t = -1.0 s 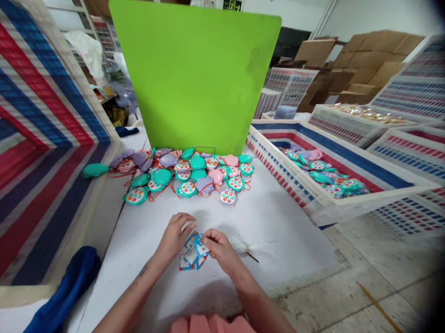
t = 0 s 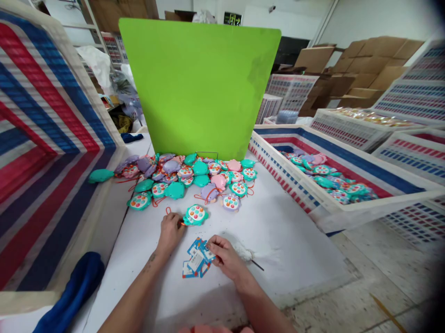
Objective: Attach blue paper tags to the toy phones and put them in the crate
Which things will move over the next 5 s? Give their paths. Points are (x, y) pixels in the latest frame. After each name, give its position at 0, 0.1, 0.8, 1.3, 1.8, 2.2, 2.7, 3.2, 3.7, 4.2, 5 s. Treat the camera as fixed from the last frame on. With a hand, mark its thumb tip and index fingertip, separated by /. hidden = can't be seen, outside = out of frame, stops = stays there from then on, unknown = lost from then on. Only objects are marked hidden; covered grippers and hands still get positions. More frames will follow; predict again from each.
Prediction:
teal toy phone: (196, 216) (197, 215) (198, 214) (203, 223) (212, 227) (204, 224) (205, 227) (204, 226) (204, 226) (205, 234) (199, 239)
blue paper tag: (208, 252) (208, 251) (209, 251) (205, 245) (206, 245) (208, 244) (211, 240) (208, 242) (204, 245) (201, 247) (201, 250)
left hand: (181, 224)/(184, 220) (184, 227)/(185, 221) (191, 224)/(192, 226) (199, 223)/(199, 227) (207, 234)/(211, 234) (206, 238)/(216, 229) (214, 257)/(226, 253) (219, 260)/(226, 257) (217, 253)/(219, 255) (199, 236)/(199, 234) (203, 239)/(203, 241)
right hand: (209, 244)/(212, 249) (209, 243)/(211, 249) (210, 244)/(211, 249) (206, 236)/(209, 241) (208, 235)/(209, 237) (206, 235)/(207, 231) (210, 231)/(210, 232) (208, 233)/(209, 234) (208, 233)/(207, 234) (207, 237)/(202, 238) (208, 240)/(206, 245)

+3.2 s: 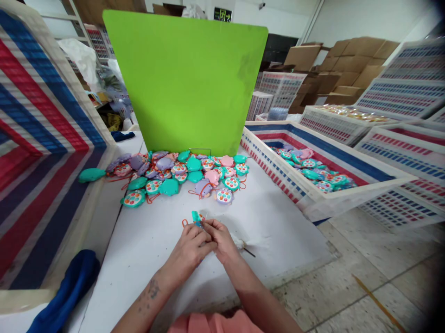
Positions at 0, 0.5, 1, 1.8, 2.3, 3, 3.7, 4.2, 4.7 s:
teal toy phone: (197, 217) (197, 217) (199, 225) (193, 229) (246, 212) hidden hidden hidden hidden
blue paper tag: (202, 233) (199, 235) (196, 238) (195, 241) (252, 198) hidden hidden hidden hidden
left hand: (212, 248)/(219, 245) (210, 242)/(212, 244) (193, 228)/(194, 226) (197, 230)/(197, 232) (202, 245)/(206, 242) (201, 239)/(204, 240) (201, 228)/(202, 233) (198, 244)/(200, 249) (192, 250)/(193, 241)
right hand: (202, 224)/(203, 225) (202, 225)/(201, 226) (201, 228)/(197, 229) (202, 230)/(200, 235) (263, 183)/(261, 187) (222, 243)/(220, 243) (220, 238)/(218, 240) (224, 223)/(225, 225) (217, 229)/(218, 229)

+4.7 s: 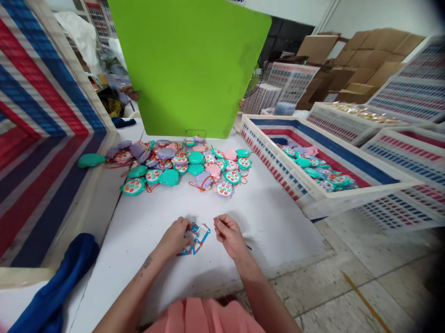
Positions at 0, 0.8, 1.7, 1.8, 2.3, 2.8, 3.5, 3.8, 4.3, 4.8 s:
blue paper tag: (192, 229) (194, 230) (200, 228) (202, 228) (199, 243) (190, 255) (196, 212) stops
left hand: (190, 240)/(191, 231) (196, 224)/(196, 221) (198, 223)/(201, 220) (199, 226)/(200, 222) (197, 234)/(197, 238) (190, 239)/(190, 244) (201, 255)/(202, 233) (198, 251)/(200, 228) (191, 230)/(195, 231) (176, 185)/(169, 169)
right hand: (216, 221)/(217, 221) (206, 232)/(205, 236) (203, 224)/(204, 230) (203, 225)/(204, 231) (207, 222)/(198, 232) (189, 246)/(193, 251) (198, 210)/(202, 215) (199, 209)/(202, 213) stops

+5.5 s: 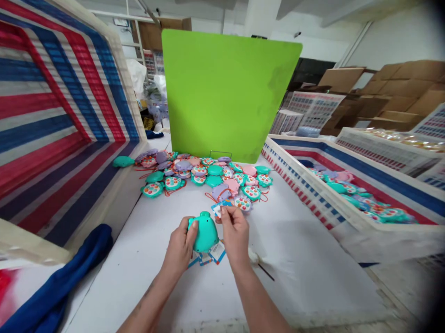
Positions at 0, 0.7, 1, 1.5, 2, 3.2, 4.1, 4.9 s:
teal toy phone: (204, 233) (204, 250) (194, 283) (192, 265) (189, 263) stops
purple toy phone: (221, 192) (221, 192) (221, 192) (221, 192) (221, 192) (213, 192) (189, 195) (189, 205)
blue paper tag: (222, 210) (218, 218) (225, 228) (223, 215) (234, 208) (235, 208) (228, 211) (197, 212)
left hand: (197, 220)/(200, 223) (212, 253)/(206, 235) (198, 280)/(198, 260) (189, 252)/(193, 235) (197, 209)/(200, 208) (211, 192)/(218, 191) (201, 195)/(203, 198) (184, 196)/(186, 201)
right hand: (222, 207)/(220, 209) (221, 220)/(218, 221) (228, 228)/(224, 230) (225, 217)/(222, 218) (237, 210)/(234, 210) (239, 209)/(235, 210) (231, 210)/(228, 213) (196, 204)/(199, 210)

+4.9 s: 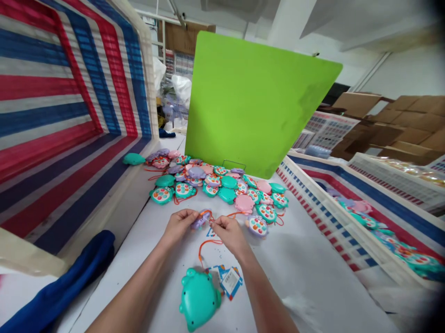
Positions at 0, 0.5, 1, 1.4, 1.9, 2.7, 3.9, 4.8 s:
purple toy phone: (202, 221) (210, 226) (208, 223) (206, 226) (214, 217) (215, 218) (213, 240) (213, 243)
left hand: (200, 212)/(200, 217) (209, 220)/(209, 222) (206, 218)/(206, 212) (209, 221)/(211, 213) (222, 242)/(231, 236) (218, 228)/(224, 228) (212, 224)/(211, 219) (213, 226)/(210, 223)
right hand: (212, 222)/(215, 230) (213, 225)/(214, 231) (211, 223)/(212, 218) (211, 225)/(210, 227) (220, 220)/(219, 222) (220, 219)/(219, 220) (218, 223)/(214, 226) (216, 225)/(213, 228)

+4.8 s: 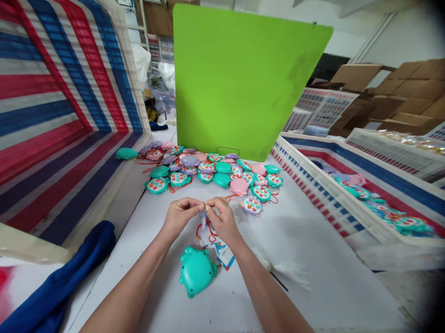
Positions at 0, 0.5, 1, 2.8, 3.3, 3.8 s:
teal toy phone: (197, 271) (197, 271) (197, 271) (185, 270) (189, 287) (193, 305)
purple toy phone: (205, 223) (230, 210) hidden hidden hidden hidden
blue paper tag: (204, 220) (242, 192) hidden hidden hidden hidden
left hand: (205, 207)/(202, 205) (197, 220)/(196, 213) (177, 276)/(178, 259) (200, 281)/(177, 245) unknown
right hand: (207, 206)/(205, 210) (256, 181)/(250, 189) (363, 188)/(366, 176) unknown

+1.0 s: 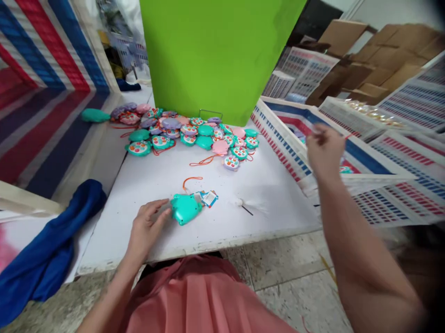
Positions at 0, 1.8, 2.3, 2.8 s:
teal toy phone: (186, 208) (175, 206) (179, 216) (183, 226)
left hand: (169, 210)/(168, 201) (188, 212)/(166, 192) unknown

